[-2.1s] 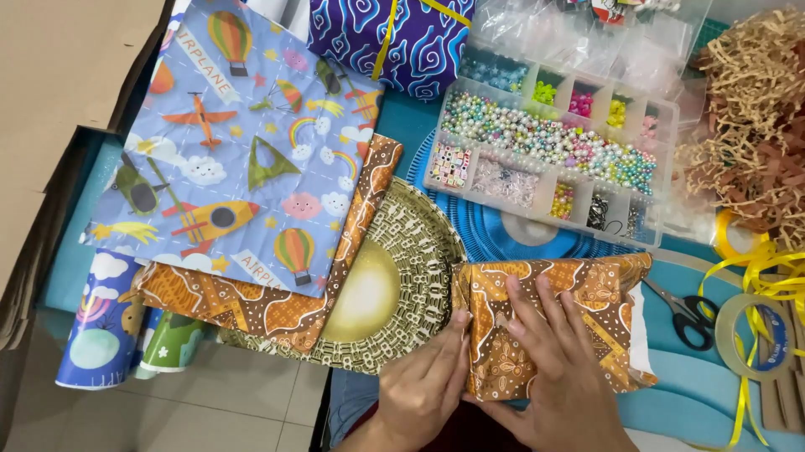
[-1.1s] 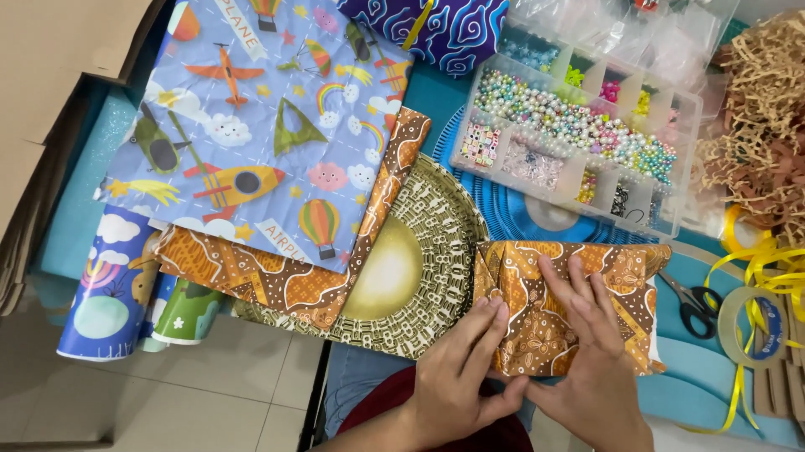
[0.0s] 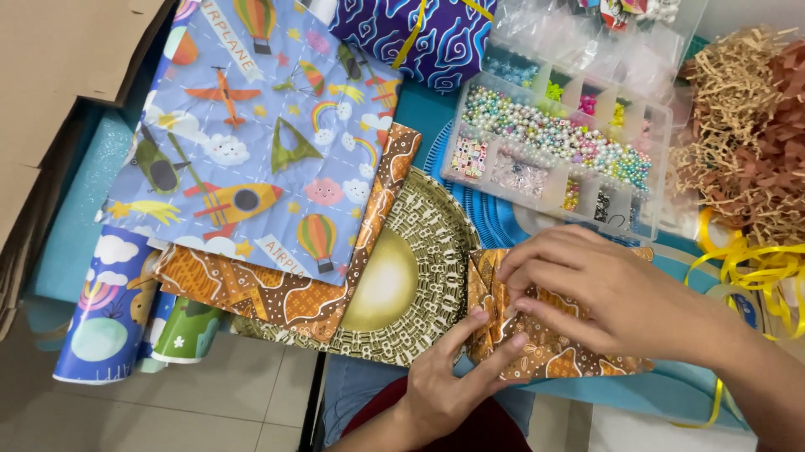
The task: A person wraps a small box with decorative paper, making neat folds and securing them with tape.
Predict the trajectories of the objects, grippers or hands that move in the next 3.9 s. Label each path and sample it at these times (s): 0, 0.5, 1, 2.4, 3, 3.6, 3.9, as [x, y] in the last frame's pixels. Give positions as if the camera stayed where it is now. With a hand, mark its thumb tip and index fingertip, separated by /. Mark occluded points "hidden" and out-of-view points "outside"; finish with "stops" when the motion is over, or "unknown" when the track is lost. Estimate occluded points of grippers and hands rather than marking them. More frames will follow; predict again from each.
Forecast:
box wrapped in orange-brown batik paper: [556, 314] [553, 323] [549, 321] [559, 330] [558, 333] [569, 317] [575, 319]
left hand: [522, 364]/[520, 341] [513, 361]/[523, 348] [516, 359]/[521, 343] [516, 362]/[525, 345] [532, 377]/[528, 348] [493, 343]/[485, 329] [494, 334]/[494, 341]
right hand: [521, 308]/[522, 305] [478, 320]/[500, 303] [479, 317]/[512, 313] [488, 312]/[513, 283] [484, 294]/[514, 282] [520, 342]/[504, 329] [523, 337]/[501, 328]

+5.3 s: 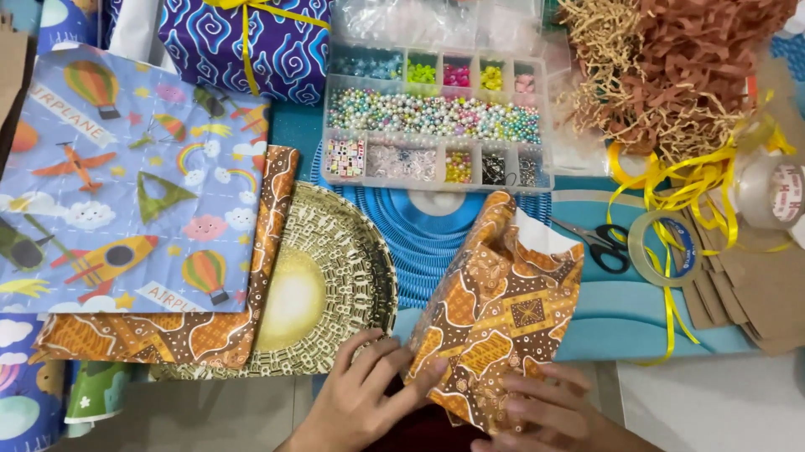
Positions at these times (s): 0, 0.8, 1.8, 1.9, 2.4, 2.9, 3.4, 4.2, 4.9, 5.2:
box wrapped in orange-brown batik paper: [501, 314] [470, 301] [452, 296] [452, 312] [421, 288] [429, 277] [427, 283] [425, 279] [459, 264] [466, 265]
left hand: [425, 372]/[443, 360] [509, 439]/[539, 420] [517, 408]/[545, 264] [527, 413]/[546, 273] [520, 374]/[549, 251] [529, 342]/[537, 229] [497, 357]/[522, 274] [501, 351]/[527, 243] [532, 301]/[535, 287] [553, 315]/[541, 282]
right hand: outside/[497, 432] [552, 406]/[603, 320] [548, 346]/[572, 264] [549, 335]/[568, 261] [541, 274]/[561, 231] [524, 276]/[544, 235] [519, 272]/[535, 239] [521, 284]/[562, 265] [554, 320]/[569, 312] [576, 294]/[580, 286]

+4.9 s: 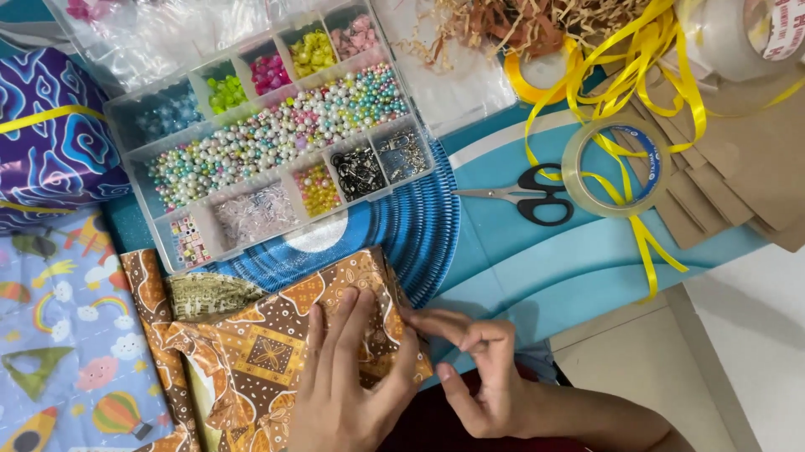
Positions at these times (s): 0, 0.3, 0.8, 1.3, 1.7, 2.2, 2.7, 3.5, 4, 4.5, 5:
box wrapped in orange-brown batik paper: [302, 358] [309, 359] [319, 347] [323, 335] [323, 333] [318, 336] [313, 341] [313, 347] [300, 358] [278, 367] [253, 344]
left hand: [411, 356]/[412, 335] [444, 360]/[421, 324] [457, 349]/[417, 309] [454, 341]/[417, 311] [455, 339]/[416, 310] [453, 341]/[416, 315] [452, 347]/[416, 313] [454, 340]/[417, 312] [440, 350]/[417, 315] [360, 428]/[396, 428] [363, 419]/[330, 376]
right hand: [446, 365]/[462, 348] [464, 325]/[468, 311] [454, 298]/[440, 296] [416, 300]/[409, 298] [410, 299]/[408, 300] [404, 308]/[407, 306] [401, 311]/[407, 307] [445, 315]/[419, 305] [446, 357]/[408, 309] [386, 311]/[375, 235] [419, 376]/[441, 334]

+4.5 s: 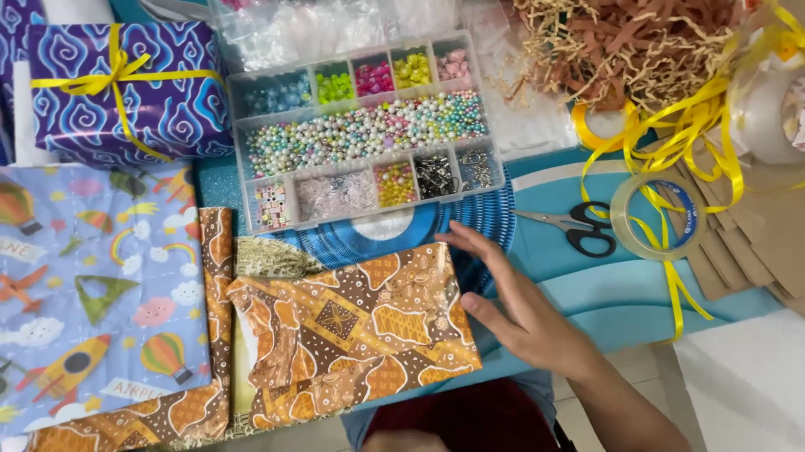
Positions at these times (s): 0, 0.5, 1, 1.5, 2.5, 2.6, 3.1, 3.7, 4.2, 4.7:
box wrapped in orange-brown batik paper: [352, 329] [336, 303] [448, 283] [396, 329] [381, 324] [379, 323] [388, 324] [389, 313] [382, 314] [377, 312]
left hand: [390, 414]/[420, 423] [399, 404]/[368, 359] [382, 369]/[340, 255] [316, 351]/[273, 260] [433, 317]/[402, 244] [431, 305]/[397, 239] [450, 389]/[421, 267] [438, 390]/[463, 303] [453, 348]/[462, 328] [461, 353]/[462, 342]
right hand: [463, 294]/[454, 230] [479, 360]/[508, 324] [518, 315]/[564, 227] [542, 314]/[558, 239] [475, 290]/[479, 273] [472, 290]/[479, 278] [473, 294]/[491, 268] [479, 291]/[509, 276] [465, 287]/[484, 273] [486, 354]/[479, 334]

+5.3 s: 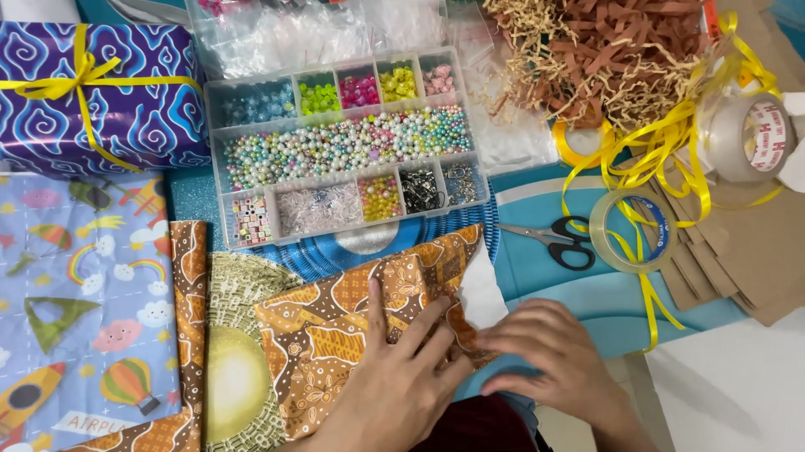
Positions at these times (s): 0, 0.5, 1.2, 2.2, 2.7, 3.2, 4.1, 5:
left hand: [461, 371]/[455, 365] [458, 378]/[452, 368] [459, 388]/[458, 372] [457, 386]/[453, 375] [461, 374]/[450, 366] [464, 377]/[457, 364] [449, 390]/[461, 376] [454, 382]/[460, 376]
right hand: [484, 386]/[487, 341] [512, 329]/[501, 323] [428, 263]/[414, 255] [460, 247]/[462, 229] [480, 361]/[478, 353] [473, 353]/[467, 346] [493, 327]/[487, 329] [464, 298]/[458, 305]

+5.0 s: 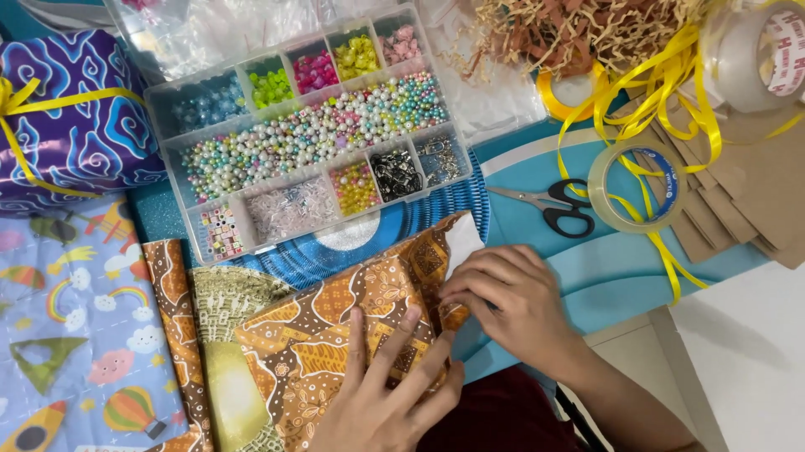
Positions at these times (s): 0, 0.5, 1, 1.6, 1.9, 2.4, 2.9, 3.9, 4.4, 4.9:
left hand: [446, 376]/[452, 370] [443, 377]/[452, 367] [441, 381]/[451, 369] [430, 379]/[436, 328] [429, 376]/[443, 339] [441, 355]/[431, 358] [445, 350]/[433, 360] [451, 363]/[435, 361] [444, 362]/[440, 348] [451, 382]/[423, 334]
right hand: [451, 285]/[444, 294] [448, 288]/[443, 294] [425, 281]/[429, 278] [424, 283]/[420, 280] [432, 275]/[428, 279] [420, 281]/[417, 266] [428, 308]/[441, 257] [428, 391]/[419, 304] [432, 397]/[419, 315] [472, 321]/[439, 317]

